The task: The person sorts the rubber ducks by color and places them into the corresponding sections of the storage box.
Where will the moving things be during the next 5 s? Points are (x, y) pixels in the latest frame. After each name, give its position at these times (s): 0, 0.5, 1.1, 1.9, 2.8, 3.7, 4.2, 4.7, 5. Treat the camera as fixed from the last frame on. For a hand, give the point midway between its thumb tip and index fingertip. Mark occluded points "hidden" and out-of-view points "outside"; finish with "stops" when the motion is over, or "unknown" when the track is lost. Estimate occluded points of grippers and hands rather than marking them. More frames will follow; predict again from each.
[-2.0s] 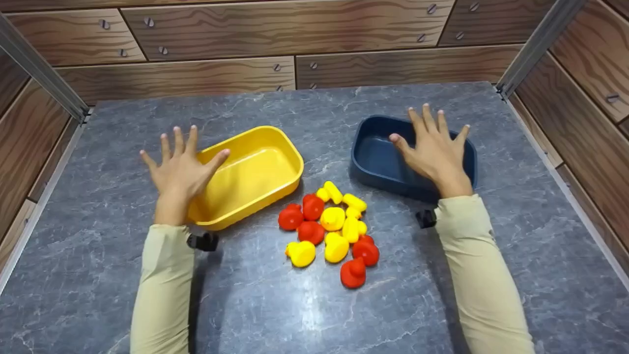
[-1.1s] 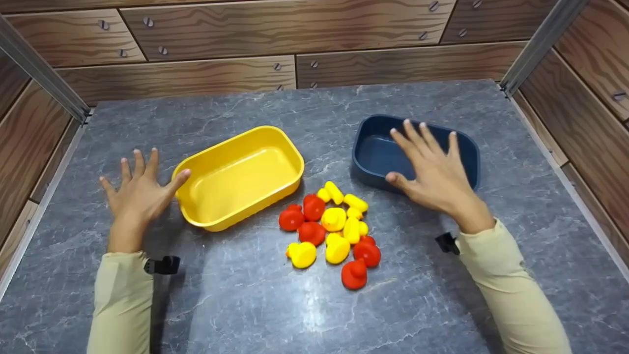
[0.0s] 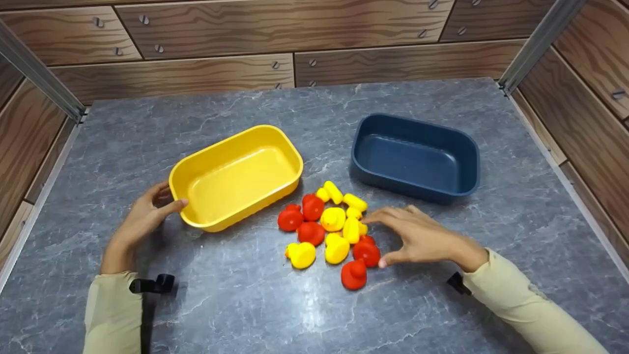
red rubber duck: (366, 252) (366, 252) (366, 253) (372, 240) (305, 176) (277, 141) (268, 160) (265, 183) (265, 183)
right hand: (377, 245) (377, 252) (378, 252) (384, 240) (320, 182) (292, 147) (284, 148) (301, 171) (318, 194)

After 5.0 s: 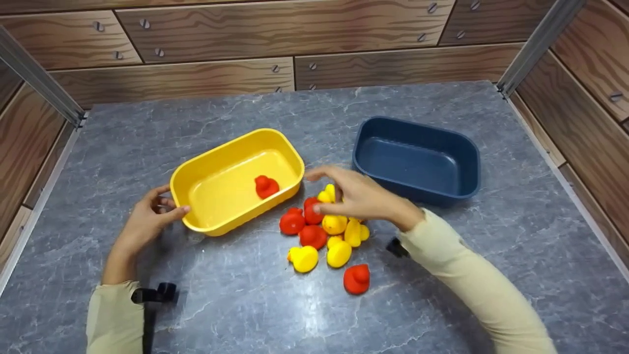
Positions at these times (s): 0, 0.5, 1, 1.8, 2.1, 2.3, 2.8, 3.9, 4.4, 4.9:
red rubber duck: (357, 279) (357, 279) (357, 279) (357, 279) (360, 278) (364, 268) (345, 242) (265, 160) (256, 158) (244, 159)
right hand: (320, 197) (362, 240) (371, 272) (364, 283) (367, 279) (371, 272) (354, 247) (280, 168) (273, 165) (285, 154)

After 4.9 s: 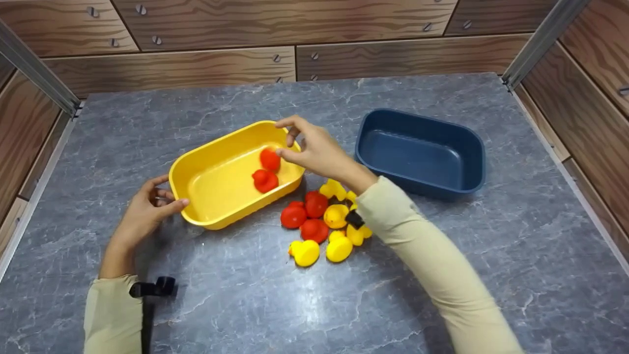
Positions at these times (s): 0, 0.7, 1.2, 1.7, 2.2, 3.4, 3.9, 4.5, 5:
red rubber duck: (314, 231) (314, 231) (314, 231) (312, 230) (312, 229) (307, 155) (289, 136) (276, 166) (276, 166)
right hand: (286, 146) (313, 188) (321, 220) (320, 230) (319, 230) (321, 157) (305, 138) (297, 136) (302, 155)

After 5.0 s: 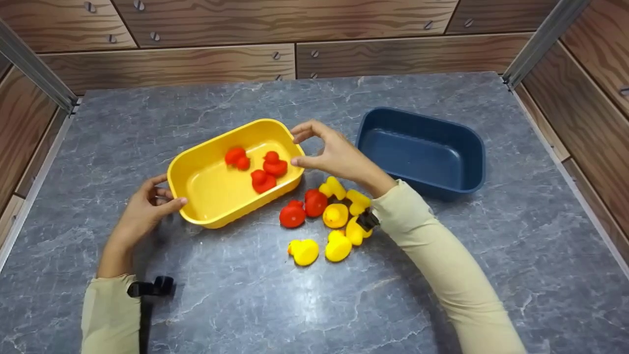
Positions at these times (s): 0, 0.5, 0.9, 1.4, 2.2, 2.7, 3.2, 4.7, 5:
red rubber duck: (316, 203) (316, 203) (316, 203) (316, 203) (313, 208) (314, 200) (306, 173) (234, 170) (235, 194)
right hand: (301, 154) (317, 177) (323, 192) (322, 201) (323, 206) (326, 198) (321, 173) (250, 165) (250, 167)

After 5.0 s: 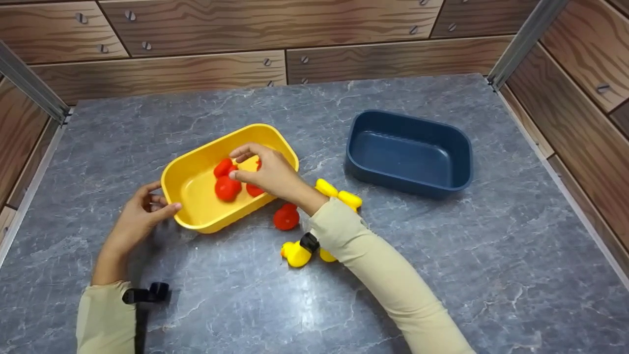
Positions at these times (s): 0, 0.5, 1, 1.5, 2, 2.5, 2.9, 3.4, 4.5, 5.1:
red rubber duck: (287, 217) (287, 217) (287, 217) (287, 217) (287, 217) (287, 217) (288, 218) (288, 200) (256, 166) (238, 165)
right hand: (243, 171) (251, 182) (278, 203) (295, 215) (300, 221) (298, 223) (299, 222) (300, 205) (267, 171) (252, 171)

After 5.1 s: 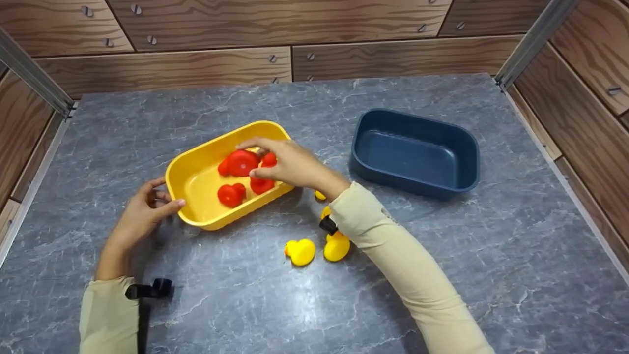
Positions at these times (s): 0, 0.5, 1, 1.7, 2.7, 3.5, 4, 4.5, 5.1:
red rubber duck: (243, 162) (252, 194) stops
yellow rubber duck: (301, 252) (301, 252) (301, 252) (301, 252) (301, 252) (301, 252) (301, 252) (303, 246) (314, 216)
left hand: (190, 194) (189, 193) (184, 184) (254, 211) (306, 241) (314, 254) (313, 257) (315, 252) (326, 222)
right hand: (256, 168) (261, 165) (305, 147) (396, 129) (468, 144) (473, 151) stops

